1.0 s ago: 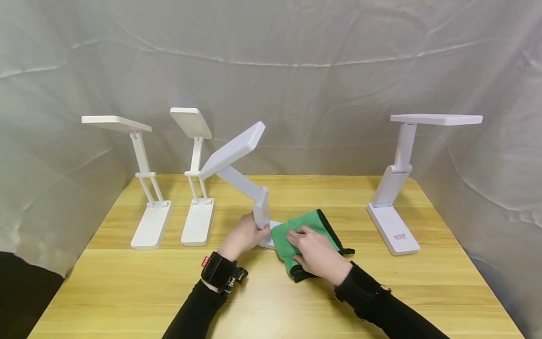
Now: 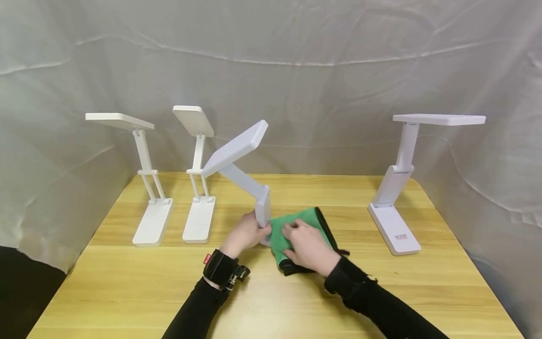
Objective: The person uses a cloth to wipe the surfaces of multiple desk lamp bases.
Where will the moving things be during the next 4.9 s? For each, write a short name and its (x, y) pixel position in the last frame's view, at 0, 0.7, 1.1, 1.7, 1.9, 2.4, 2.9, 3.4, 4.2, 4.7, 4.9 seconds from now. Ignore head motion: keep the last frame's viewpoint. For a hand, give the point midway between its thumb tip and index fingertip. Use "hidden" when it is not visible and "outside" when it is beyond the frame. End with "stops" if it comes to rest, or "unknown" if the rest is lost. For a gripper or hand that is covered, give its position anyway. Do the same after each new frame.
lavender folding desk lamp: (262, 193) (261, 193) (262, 193) (263, 194) (263, 194) (262, 195) (261, 194) (260, 195) (249, 183) (247, 169) (248, 167)
green cloth with black trim: (302, 238) (301, 238) (316, 244) (320, 242) (320, 246) (321, 246) (326, 240) (304, 254) (302, 267) (311, 259) (311, 258)
left hand: (271, 219) (270, 219) (269, 220) (269, 218) (270, 218) (269, 217) (268, 218) (267, 218) (252, 210) (249, 194) (250, 193)
right hand: (287, 243) (283, 239) (305, 244) (312, 234) (314, 244) (314, 244) (318, 242) (297, 264) (296, 268) (306, 260) (307, 260)

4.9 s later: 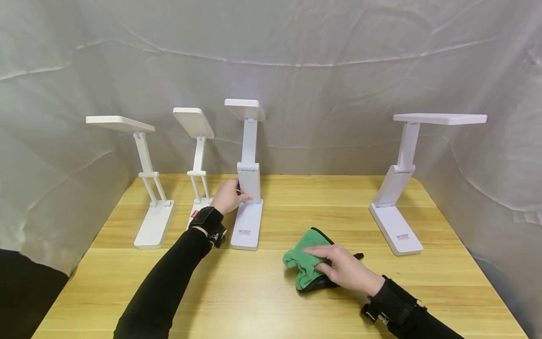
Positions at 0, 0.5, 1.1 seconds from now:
green cloth with black trim: (313, 259) (312, 260) (334, 253)
left hand: (251, 193) (252, 192) (263, 191)
right hand: (308, 260) (308, 261) (331, 242)

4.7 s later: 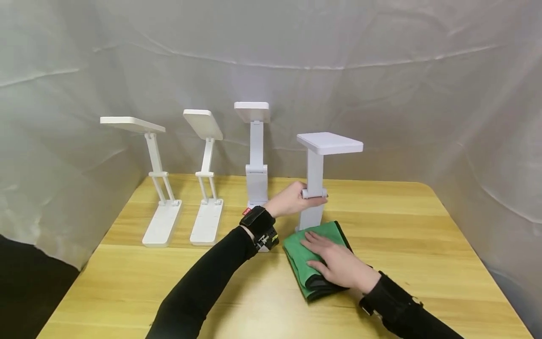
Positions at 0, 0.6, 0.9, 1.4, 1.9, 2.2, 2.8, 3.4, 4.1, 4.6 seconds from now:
lavender folding desk lamp: (314, 193) (313, 194) (299, 203) (295, 206) stops
green cloth with black trim: (318, 259) (321, 261) (333, 286) (328, 269) (331, 270) (324, 263) (322, 260) (330, 277) (332, 280) (320, 271)
left hand: (327, 200) (322, 203) (310, 207) (307, 207) stops
right hand: (307, 254) (312, 254) (321, 277) (312, 259) (314, 259) (307, 263) (303, 259) (318, 260) (320, 265) (311, 252)

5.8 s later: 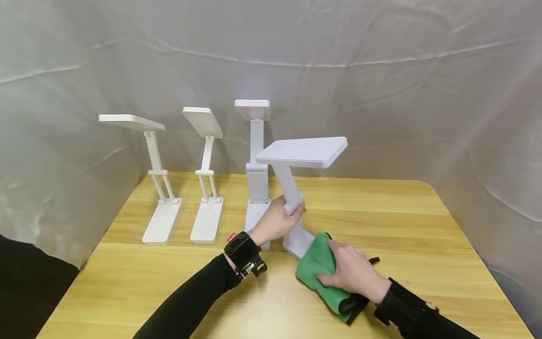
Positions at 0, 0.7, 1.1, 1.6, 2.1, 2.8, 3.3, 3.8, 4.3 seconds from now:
lavender folding desk lamp: (294, 202) (293, 201) (293, 198) (292, 198) (300, 197) (307, 195) stops
green cloth with black trim: (329, 276) (316, 255) (329, 276) (321, 263) (320, 261) (312, 267) (315, 268) (327, 281) (323, 282)
left hand: (306, 207) (302, 212) (302, 213) (301, 213) (308, 213) (316, 211) stops
right hand: (322, 260) (309, 241) (320, 255) (313, 248) (314, 245) (302, 255) (304, 256) (314, 267) (310, 267)

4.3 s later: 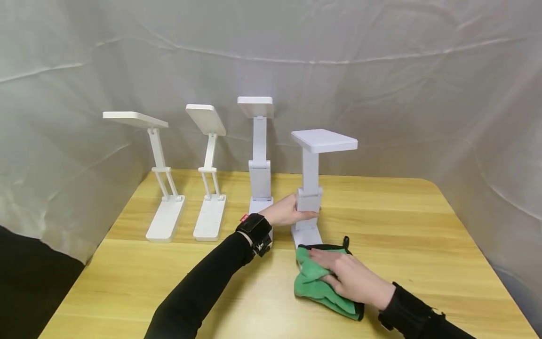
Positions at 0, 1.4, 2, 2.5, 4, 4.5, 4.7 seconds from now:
green cloth with black trim: (325, 281) (329, 279) (328, 279) (327, 267) (329, 269) (337, 292) (324, 293)
right hand: (312, 265) (318, 261) (323, 258) (325, 248) (327, 251) (330, 273) (322, 276)

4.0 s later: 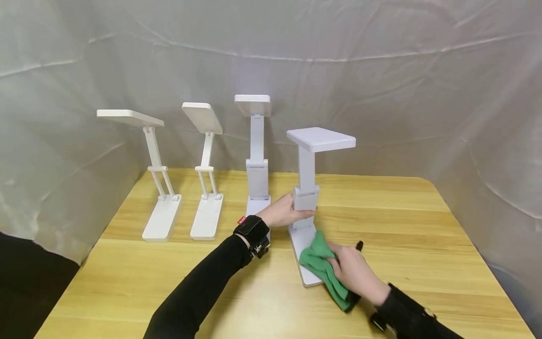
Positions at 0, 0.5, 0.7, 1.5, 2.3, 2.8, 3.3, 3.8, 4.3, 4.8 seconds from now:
green cloth with black trim: (327, 268) (335, 291) (322, 292) (321, 290) (334, 292) (328, 289) (316, 283) (308, 274) (324, 265) (333, 250)
right hand: (325, 250) (328, 272) (320, 275) (320, 272) (329, 277) (324, 271) (302, 272) (301, 251) (315, 247) (320, 236)

